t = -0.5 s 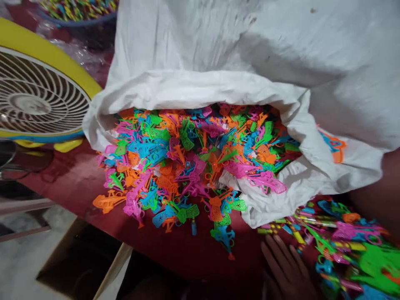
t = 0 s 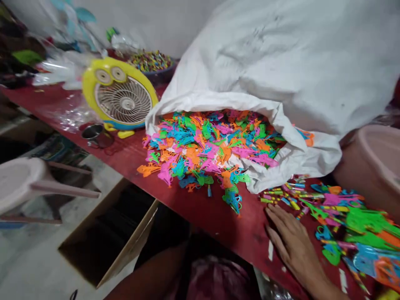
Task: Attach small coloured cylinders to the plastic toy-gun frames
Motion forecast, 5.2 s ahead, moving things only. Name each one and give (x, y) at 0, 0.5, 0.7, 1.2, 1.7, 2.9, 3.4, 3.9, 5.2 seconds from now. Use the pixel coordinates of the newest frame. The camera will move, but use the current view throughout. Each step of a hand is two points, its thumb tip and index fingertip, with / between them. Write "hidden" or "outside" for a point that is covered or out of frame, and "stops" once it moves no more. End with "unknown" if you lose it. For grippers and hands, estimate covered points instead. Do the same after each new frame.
green and blue toy-gun frames: (233, 198) (233, 198) (230, 210) (251, 214) (273, 205) (262, 218) (261, 217) (375, 236) hidden
green and pink toy-gun frames: hidden hidden hidden (223, 250) hidden (216, 205) (216, 205) (218, 203) (239, 226)
small yellow cylinder: hidden hidden (202, 248) (230, 216) hidden (240, 222) hidden hidden hidden
right hand: (269, 230)/(265, 210) (234, 224)/(224, 211) (230, 234)/(224, 220) (263, 221)/(256, 218) (283, 209)/(281, 204) (256, 230)/(259, 226) (252, 230)/(254, 228) (350, 236)/(385, 222) (254, 236)/(246, 224)

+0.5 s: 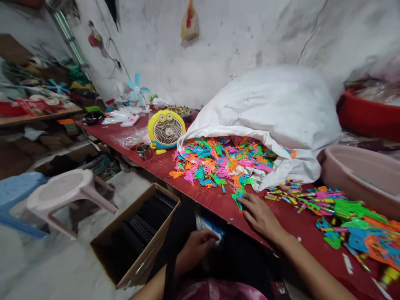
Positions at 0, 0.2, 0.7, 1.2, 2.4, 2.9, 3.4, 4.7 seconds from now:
green and blue toy-gun frames: (238, 197) (241, 204) (257, 203) (274, 197) (265, 203) (264, 202) (340, 204) hidden
green and pink toy-gun frames: hidden hidden (238, 225) hidden (230, 191) (230, 191) (231, 193) (249, 212)
small yellow cylinder: hidden (222, 218) (241, 201) hidden (249, 203) hidden hidden hidden
right hand: (245, 209)/(236, 199) (243, 214)/(237, 204) (263, 196)/(260, 199) (276, 189)/(277, 190) (259, 202)/(262, 203) (257, 201)/(259, 204) (319, 198)/(335, 187) (261, 216)/(254, 210)

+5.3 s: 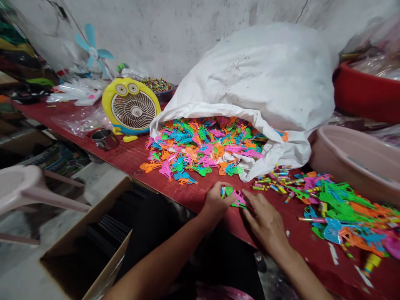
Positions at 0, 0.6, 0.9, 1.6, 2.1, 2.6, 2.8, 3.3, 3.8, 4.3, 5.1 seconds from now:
green and pink toy-gun frames: (234, 197) (252, 212) (264, 203) (257, 206) (260, 211) (334, 195) hidden hidden hidden hidden hidden
green and blue toy-gun frames: hidden hidden (233, 170) (233, 170) (233, 170) (233, 170) (233, 174) (223, 174) (224, 177) stops
small blue cylinder: (223, 192) (235, 196) (235, 199) (240, 201) hidden hidden hidden hidden hidden hidden hidden
left hand: (237, 194)/(230, 187) (242, 197)/(244, 192) (244, 200)/(248, 197) (245, 205)/(246, 209) (248, 212)/(251, 215) (228, 173)/(230, 163) (224, 180)/(228, 172) (225, 184)/(226, 173) (262, 189)/(265, 186) (240, 191)/(241, 193) (240, 191)/(235, 190)
right hand: (245, 207)/(241, 191) (246, 213)/(240, 199) (259, 205)/(259, 215) (254, 207)/(260, 220) (257, 209)/(261, 222) (321, 193)/(326, 181) (243, 186)/(239, 174) (281, 191)/(278, 181) (317, 202)/(311, 195) (282, 202)/(274, 197) (284, 203)/(279, 202)

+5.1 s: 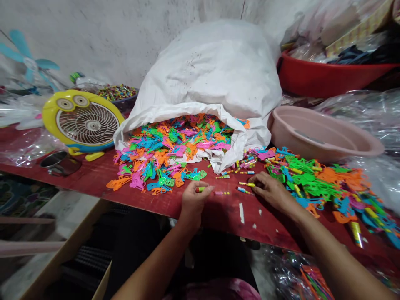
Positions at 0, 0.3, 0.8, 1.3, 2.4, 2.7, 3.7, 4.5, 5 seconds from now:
bunch of small coloured cylinders: (204, 189) (204, 189) (213, 192) hidden (204, 189) (202, 186) (208, 182) (222, 182) (221, 182)
left hand: (211, 186)/(207, 185) (215, 185)/(210, 182) (222, 195)/(222, 183) (221, 190)/(221, 183) (215, 183)/(209, 186) (211, 183)/(208, 184) (219, 180)/(214, 178) (233, 185)/(224, 181) (232, 185)/(225, 182)
right hand: (253, 186)/(250, 185) (256, 182)/(251, 179) (243, 197)/(239, 200) (242, 191)/(237, 184) (217, 192)/(217, 196) (228, 180)/(225, 180) (221, 180)/(218, 177) (242, 185)/(235, 186) (251, 171)/(247, 168)

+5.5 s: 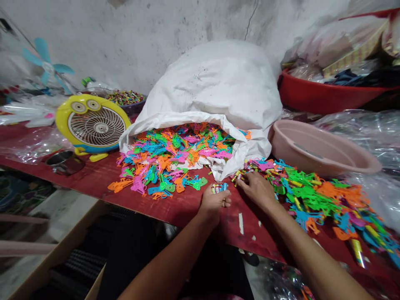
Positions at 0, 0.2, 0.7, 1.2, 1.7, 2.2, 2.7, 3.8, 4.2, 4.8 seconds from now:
green and blue toy-gun frames: (197, 182) (197, 182) (197, 182) (197, 182) (197, 182) (197, 182) (201, 185) (228, 192) (229, 193) (250, 189)
bunch of small coloured cylinders: (219, 188) (216, 189) (215, 189) (211, 193) (210, 207) (187, 208) (181, 197) (205, 197) (206, 197) (207, 200)
left hand: (231, 191)/(224, 188) (229, 191)/(222, 189) (227, 189)/(218, 184) (222, 187)/(219, 186) (224, 210)/(222, 201) (198, 210)/(196, 205) (192, 197)/(186, 194) (217, 199)/(213, 194) stops
right hand: (239, 179)/(242, 178) (238, 181)/(240, 181) (224, 196)/(223, 190) (220, 208)/(223, 185) (216, 218)/(210, 187) (197, 217)/(185, 191) (202, 189)/(202, 177) (227, 202)/(231, 200) (227, 204)/(229, 199) (250, 193)/(254, 196)

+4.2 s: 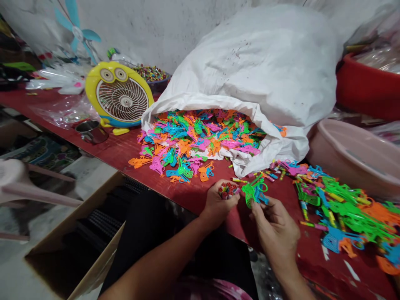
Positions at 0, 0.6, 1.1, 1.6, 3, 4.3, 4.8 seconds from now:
green and blue toy-gun frames: (254, 192) (281, 193) hidden hidden hidden hidden hidden
orange and blue toy-gun frames: (206, 172) (206, 172) (206, 172) (211, 176) (252, 192) hidden hidden
bunch of small coloured cylinders: (228, 191) (229, 194) (210, 192) (199, 190) (229, 195) (213, 184) (204, 186)
left hand: (242, 196)/(237, 191) (240, 197)/(237, 192) (224, 193)/(218, 191) (212, 188)/(206, 187) (239, 199)/(233, 200) (224, 185)/(218, 180) (218, 187)/(212, 184)
right hand: (253, 204)/(255, 199) (284, 198)/(285, 201) (244, 178)/(243, 177) (219, 175)/(220, 176) (246, 199)/(247, 203) (294, 180)/(295, 171) (205, 164)/(200, 162)

